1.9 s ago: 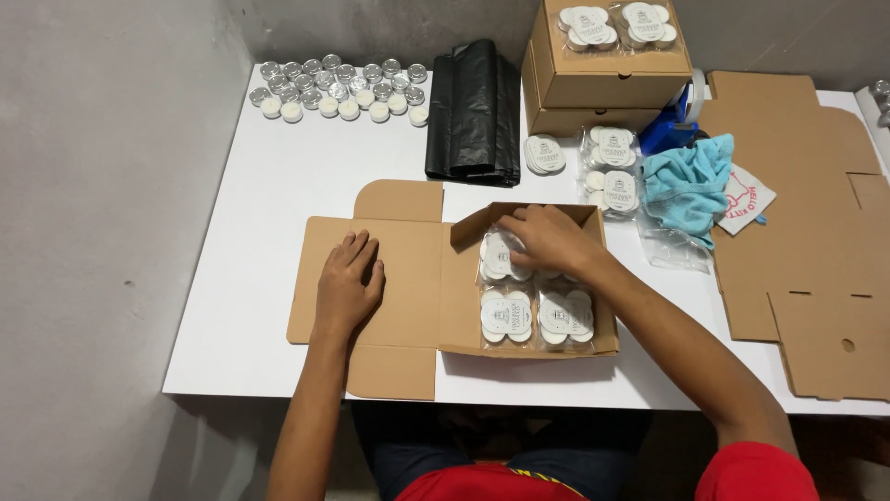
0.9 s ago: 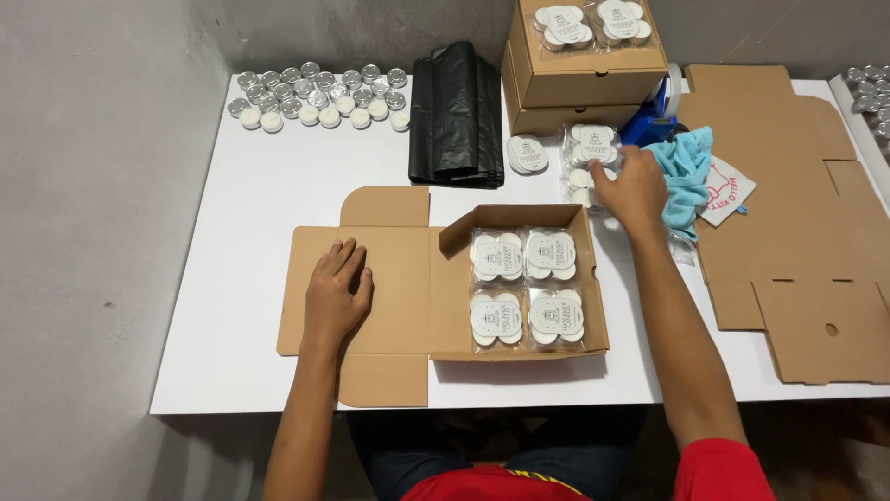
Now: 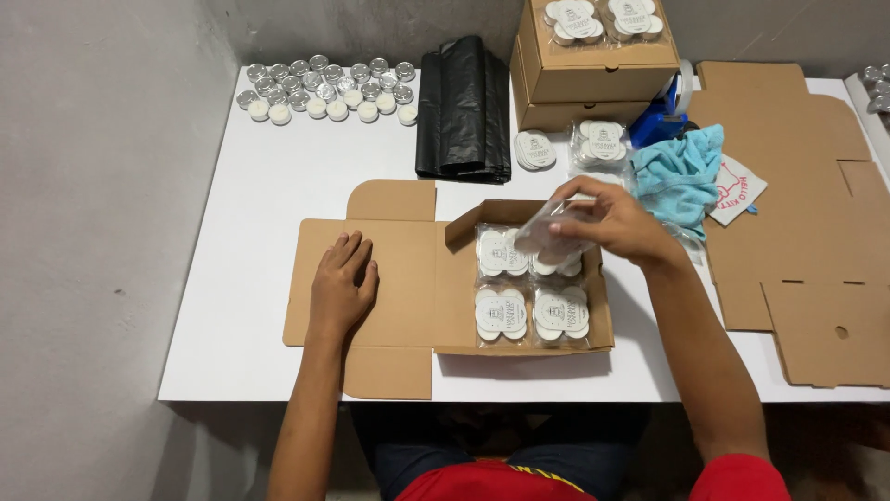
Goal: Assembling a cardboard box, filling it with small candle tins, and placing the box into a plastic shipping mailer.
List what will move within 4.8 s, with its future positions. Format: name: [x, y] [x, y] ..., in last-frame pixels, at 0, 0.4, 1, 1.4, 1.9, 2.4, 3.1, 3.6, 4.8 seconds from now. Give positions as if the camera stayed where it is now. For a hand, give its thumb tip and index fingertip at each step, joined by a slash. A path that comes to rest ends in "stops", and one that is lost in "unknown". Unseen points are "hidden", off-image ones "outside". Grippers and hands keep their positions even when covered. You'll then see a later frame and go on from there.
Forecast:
clear pack of white tealights: [552, 234] [501, 309] [506, 315] stops
clear pack of white tealights: [604, 184] [604, 184] [604, 184] [598, 188] [591, 188] [575, 226] [564, 311] stops
clear pack of white tealights: [601, 141] [601, 141] [601, 141] [601, 141] [601, 141] [601, 141] [601, 141] [601, 141] [553, 242]
right hand: [549, 229]/[550, 201] [489, 306]/[484, 287] [491, 332]/[487, 328] [600, 174]/[619, 169] [598, 187]/[618, 181] [587, 223]/[584, 193] [554, 318]/[533, 307] [593, 173]/[601, 163] [556, 236]/[542, 219]

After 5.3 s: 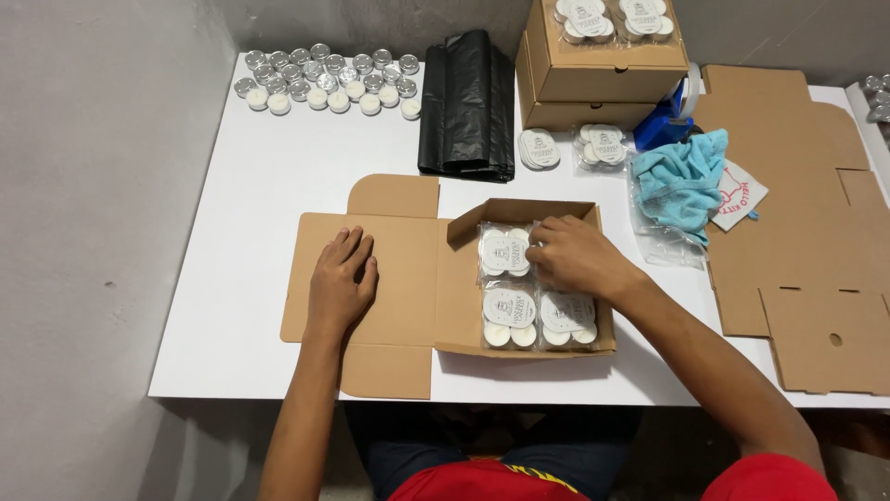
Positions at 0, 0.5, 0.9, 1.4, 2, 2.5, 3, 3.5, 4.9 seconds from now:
clear pack of white tealights: [601, 145] [600, 144] [604, 146] [578, 185] [507, 316] [506, 320] [511, 315] stops
clear pack of white tealights: hidden hidden hidden [597, 149] [597, 149] [597, 149] [597, 148] [609, 136] [531, 335]
left hand: [373, 259]/[372, 237] [373, 260]/[372, 238] [372, 260]/[372, 239] [372, 259]/[371, 237] [372, 259]/[372, 237] [372, 258]/[371, 237] [372, 260]/[372, 237] [374, 258]/[373, 237] [362, 265]/[351, 240]
right hand: [542, 268]/[532, 255] [595, 149]/[606, 138] [595, 157]/[642, 129] [578, 202]/[591, 154] [514, 314]/[486, 292] [504, 311]/[480, 302] [581, 159]/[618, 148] [611, 142]/[624, 107] [545, 216]/[536, 195]

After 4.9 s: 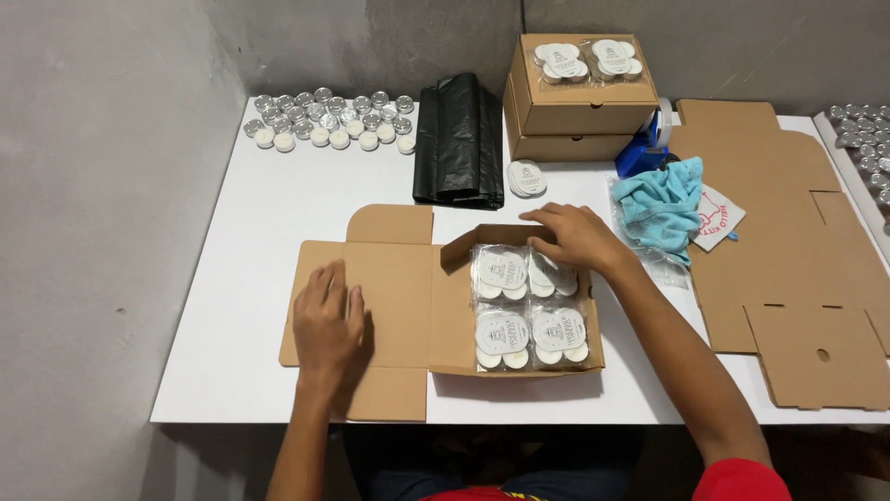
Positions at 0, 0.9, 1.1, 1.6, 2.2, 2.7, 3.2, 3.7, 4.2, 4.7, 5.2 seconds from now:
cardboard box with hinged lid: [517, 305] [488, 367] [489, 377] [482, 400] [502, 337] [498, 324] [504, 319] [502, 286] [513, 264] stops
left hand: [356, 289]/[346, 266] [467, 420]/[405, 389] [458, 431]/[403, 389] [445, 455]/[390, 401] [437, 313]/[430, 286] [427, 270]/[438, 272] [440, 264]/[439, 249] [432, 242]/[412, 223] [441, 225]/[408, 206] [453, 227]/[433, 215] [463, 242]/[454, 230]
right hand: [530, 241]/[521, 221] [508, 293]/[483, 285] [516, 316]/[478, 283] [521, 339]/[479, 305] [559, 286]/[542, 262] [552, 249]/[539, 258] [548, 253]/[541, 260] [572, 250]/[573, 252] [586, 221]/[597, 222] [588, 223]/[599, 218] [561, 241]/[575, 235]

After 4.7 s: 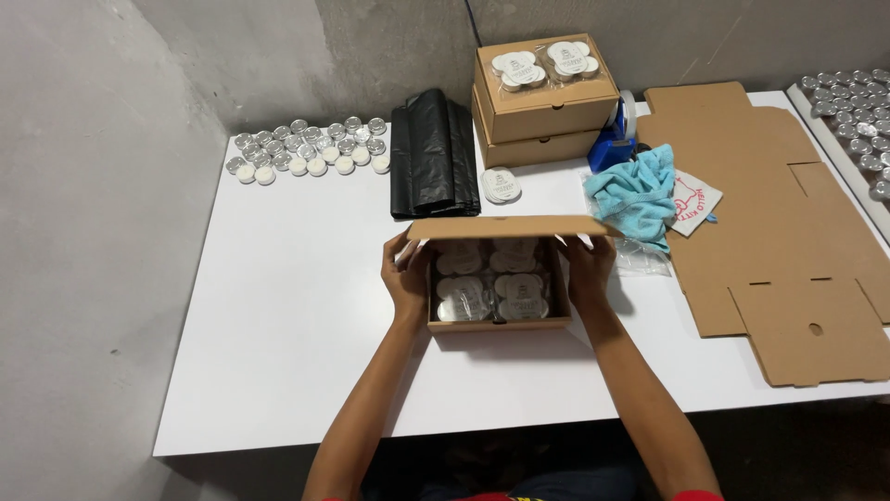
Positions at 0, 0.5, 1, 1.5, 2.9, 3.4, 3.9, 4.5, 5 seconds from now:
cardboard box with hinged lid: [496, 276] [494, 279] [495, 281] [498, 285] [497, 279] [497, 278] [495, 277] [562, 264] [564, 265]
left hand: [430, 248]/[409, 238] [439, 262]/[430, 251] [438, 274]/[424, 268] [432, 316]/[418, 277] [435, 331]/[431, 303] [451, 339]/[454, 316] [450, 336]/[450, 320] [497, 318]/[511, 295] [440, 310]/[442, 285]
right hand: [564, 228]/[575, 222] [540, 249]/[552, 242] [543, 261]/[555, 256] [554, 312]/[574, 245] [554, 323]/[559, 300] [541, 340]/[546, 307] [544, 337]/[541, 312] [600, 327]/[612, 305] [540, 262]/[555, 252]

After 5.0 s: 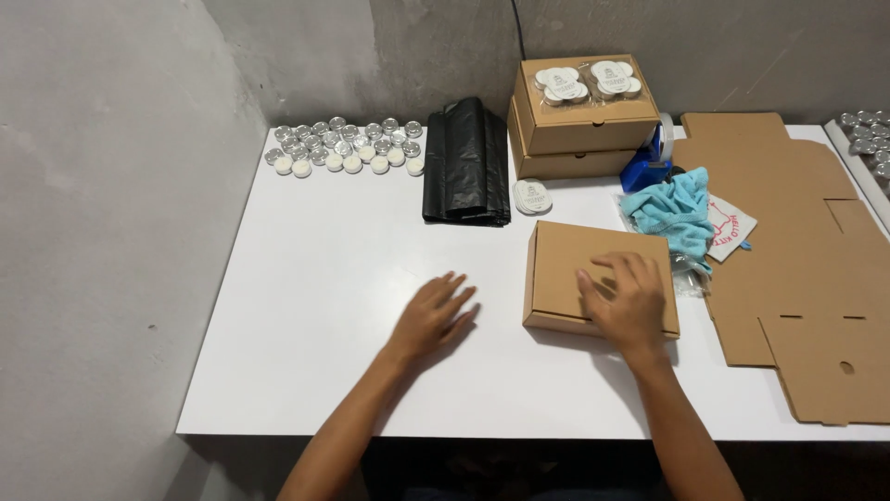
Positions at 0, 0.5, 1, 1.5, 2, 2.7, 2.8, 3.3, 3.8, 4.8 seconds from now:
black plastic shipping mailer: [469, 157] [464, 154] [453, 206] [449, 275] [452, 260] [444, 241] [453, 260] [458, 335] [412, 303] [407, 260]
left hand: [471, 314]/[475, 290] [351, 282]/[352, 288] [353, 283]/[353, 289] [351, 283]/[352, 290] [351, 284]/[351, 292] [335, 280]/[345, 277] [333, 281]/[345, 275] [387, 293]/[384, 270] [417, 280]/[409, 260] [432, 338]/[421, 318]
right hand: [576, 275]/[591, 267] [470, 193]/[489, 192] [473, 256]/[466, 249] [462, 292]/[478, 268] [467, 267]/[485, 260] [480, 221]/[476, 216] [509, 230]/[507, 225] [541, 367]/[556, 357] [506, 374]/[493, 357] [632, 363]/[637, 266]

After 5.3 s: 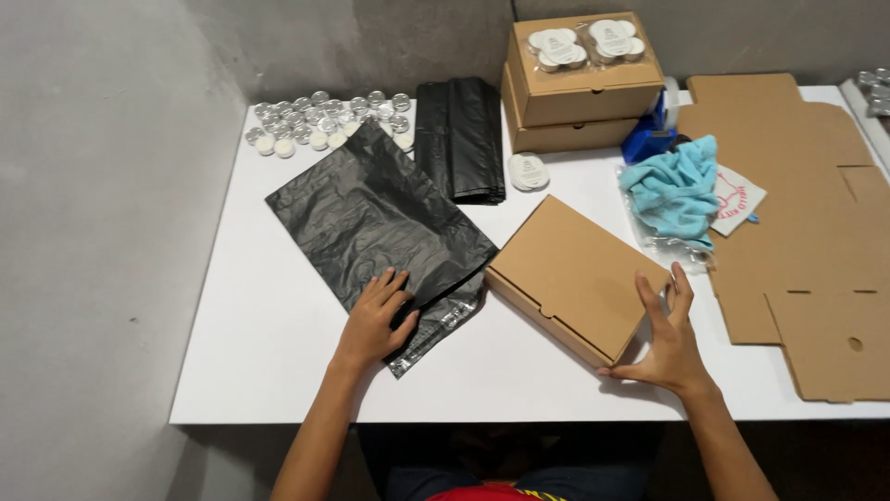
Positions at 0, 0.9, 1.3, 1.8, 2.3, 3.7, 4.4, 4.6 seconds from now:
cardboard box with hinged lid: [580, 280] [610, 293] [607, 285] [619, 301] [529, 320] [523, 325] [498, 334] [499, 337]
black plastic shipping mailer: [382, 244] [397, 236] [410, 231] [403, 229] [378, 233] [396, 230] [402, 217] [402, 217]
left hand: [417, 312]/[411, 299] [429, 295]/[426, 294] [421, 298]/[435, 293] [431, 294]/[432, 289] [425, 297]/[424, 292] [435, 313]/[441, 304] [445, 354]/[405, 323] [443, 349]/[403, 323]
right hand: [597, 375]/[633, 274] [584, 384]/[667, 306] [565, 360]/[652, 312] [612, 386]/[675, 327] [544, 409]/[580, 332] [510, 409]/[559, 339] [551, 279]/[528, 255] [538, 273]/[509, 253]

